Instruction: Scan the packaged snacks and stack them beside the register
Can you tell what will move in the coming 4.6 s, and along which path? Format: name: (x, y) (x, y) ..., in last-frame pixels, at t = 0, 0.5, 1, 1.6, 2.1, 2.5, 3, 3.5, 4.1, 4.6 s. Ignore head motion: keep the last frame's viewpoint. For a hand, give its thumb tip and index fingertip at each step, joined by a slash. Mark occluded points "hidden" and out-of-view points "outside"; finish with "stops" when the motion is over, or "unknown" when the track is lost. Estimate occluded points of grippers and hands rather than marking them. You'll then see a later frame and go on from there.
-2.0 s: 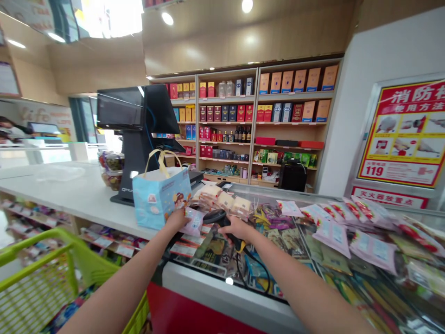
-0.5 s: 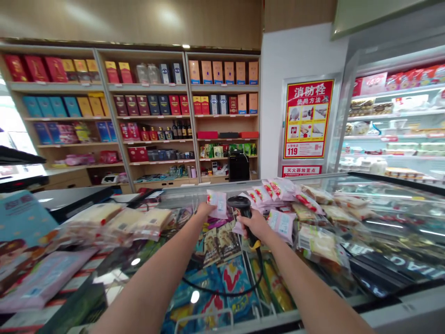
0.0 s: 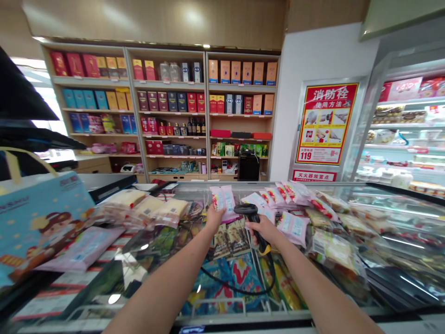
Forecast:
black and yellow barcode scanner: (252, 219) (251, 221) (249, 222) (168, 238) (127, 248) (165, 229) (249, 215) (272, 208) (263, 215) (262, 216)
lilac snack packet: (224, 201) (224, 202) (224, 207) (143, 232) (101, 247) (79, 248) stops
lilac snack packet: (257, 227) (257, 227) (257, 227) (257, 227) (257, 227) (257, 227) (257, 223) (257, 219) (236, 196) (236, 196)
left hand: (225, 209)/(222, 203) (225, 210)/(223, 204) (224, 216)/(221, 210) (134, 241)/(133, 234) (66, 254)/(70, 239) unknown
right hand: (243, 224)/(248, 226) (244, 226)/(248, 227) (240, 230)/(245, 229) (157, 255)/(167, 245) (111, 266)/(123, 256) (151, 243)/(161, 236) (240, 221)/(245, 220) (263, 210)/(266, 211) (255, 219)/(258, 219) (255, 221)/(258, 221)

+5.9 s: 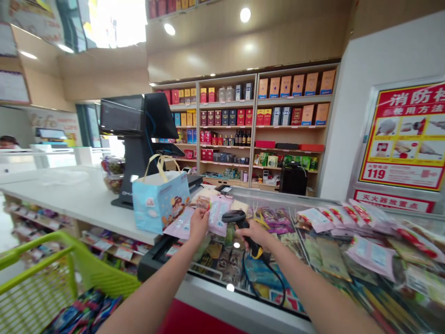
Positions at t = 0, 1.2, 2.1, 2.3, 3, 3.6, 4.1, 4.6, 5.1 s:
black and yellow barcode scanner: (241, 223) (306, 220) (342, 224) (340, 224) (334, 228) (327, 230) (275, 224) (228, 215) (228, 214)
lilac snack packet: (218, 214) (187, 211) (187, 211) (187, 211) (187, 211) (187, 211) (187, 211) hidden hidden
lilac snack packet: (316, 220) (316, 220) (306, 208) (300, 208) (297, 207) (292, 211) (246, 210) (198, 209) (193, 209)
left hand: (207, 212)/(206, 215) (283, 217)/(280, 216) (304, 211)/(304, 212) (295, 209)/(295, 212) (292, 210)/(294, 212) (288, 212)/(287, 215) (241, 208)/(238, 212) (189, 206)/(187, 211) (182, 201)/(185, 201)
right hand: (234, 232)/(238, 229) (298, 223)/(302, 226) (331, 222)/(334, 225) (330, 223)/(331, 226) (324, 229)/(327, 233) (317, 230)/(320, 234) (266, 229)/(271, 230) (219, 223)/(225, 222) (218, 222)/(225, 221)

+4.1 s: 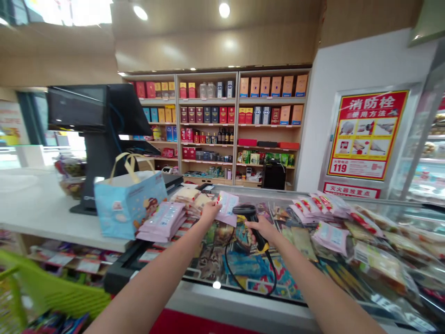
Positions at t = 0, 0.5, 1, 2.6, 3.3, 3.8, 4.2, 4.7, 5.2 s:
black and yellow barcode scanner: (251, 219) (206, 214) (206, 213) (315, 213) (310, 220) (308, 222) (308, 222) (291, 222) (241, 224)
lilac snack packet: (227, 208) (175, 211) (171, 212) hidden (164, 209) stops
lilac snack packet: (331, 238) (331, 238) (331, 238) (298, 223) (288, 211) (280, 204) (279, 204) (264, 204) (216, 217)
left hand: (220, 206)/(218, 210) (165, 208)/(163, 213) (157, 204)/(161, 203) (297, 216)/(293, 215) (278, 205)/(277, 204) (270, 205)/(271, 201) (271, 203)/(271, 201) (257, 201)/(256, 201) (209, 212)/(209, 211)
right hand: (243, 224)/(248, 225) (197, 223)/(203, 221) (196, 222)/(203, 220) (306, 215)/(308, 216) (300, 221)/(304, 222) (299, 224)/(303, 227) (298, 225)/(305, 231) (284, 224)/(287, 226) (233, 231)/(238, 230)

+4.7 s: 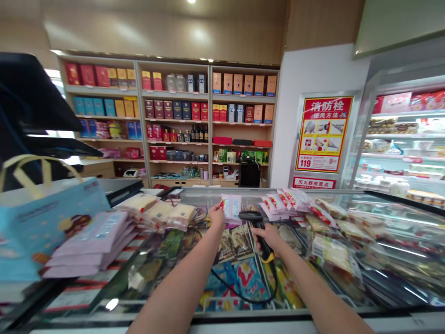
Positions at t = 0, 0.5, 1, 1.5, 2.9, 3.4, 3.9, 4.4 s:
black and yellow barcode scanner: (257, 225) (201, 237) (174, 242) (200, 232) (272, 212) (272, 208) (273, 206) (279, 209)
lilac snack packet: (232, 208) (168, 233) (138, 253) (140, 249) (143, 237) stops
left hand: (225, 205)/(224, 205) (165, 226)/(164, 224) (129, 240)/(140, 239) (148, 257)/(144, 241) unknown
right hand: (249, 229)/(253, 230) (190, 247)/(197, 244) (164, 254)/(172, 247) (190, 240)/(197, 238) (265, 216)/(268, 219) unknown

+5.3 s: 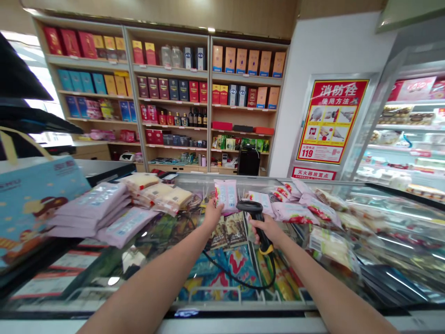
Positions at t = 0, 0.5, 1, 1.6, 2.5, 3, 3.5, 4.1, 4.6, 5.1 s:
black and yellow barcode scanner: (256, 216) (255, 217) (231, 218) (154, 224) (254, 211) (278, 206) (276, 207) (273, 208) (269, 212) (269, 211)
lilac snack packet: (226, 196) (227, 197) (189, 204) (124, 218) stops
lilac snack packet: (261, 201) (261, 201) (261, 201) (261, 201) (261, 201) (261, 201) (255, 198) (246, 186) (238, 186) (239, 187)
right hand: (248, 221)/(250, 220) (247, 223)/(250, 222) (221, 222)/(227, 227) (137, 234)/(152, 229) (245, 214)/(248, 215) (269, 206)/(272, 208) (268, 207)/(270, 208) (264, 211)/(267, 212) (261, 215)/(264, 216) (261, 215)/(263, 216)

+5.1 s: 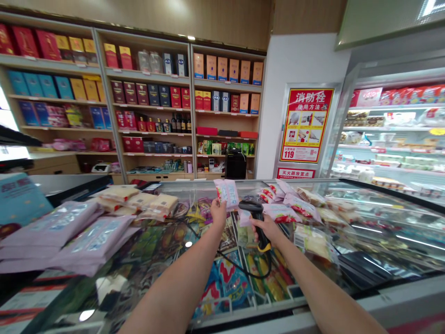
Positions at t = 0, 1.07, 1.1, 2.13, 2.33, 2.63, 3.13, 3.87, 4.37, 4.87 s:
black and yellow barcode scanner: (256, 215) (146, 240) (144, 240) (252, 214) (262, 213) (261, 211) (260, 213) (262, 211) (259, 212) (223, 220)
lilac snack packet: (227, 193) (102, 223) (100, 227) stops
lilac snack packet: (245, 218) (245, 218) (245, 218) (245, 218) (248, 214) (246, 210) (243, 212) (243, 198) (240, 198) hidden
left hand: (225, 202)/(223, 200) (97, 229)/(100, 225) (93, 232)/(96, 226) (231, 216)/(224, 216) (244, 209)/(235, 214) (240, 210)/(239, 211) (241, 209)/(237, 209) (238, 202)/(237, 199) (237, 202)/(236, 199) unknown
right hand: (248, 220)/(251, 221) (130, 246)/(142, 245) (127, 247)/(140, 246) (244, 216)/(249, 219) (252, 214)/(257, 217) (253, 214)/(255, 215) (252, 215)/(256, 216) (253, 215)/(255, 214) (250, 217)/(254, 216) (211, 223)/(218, 226)

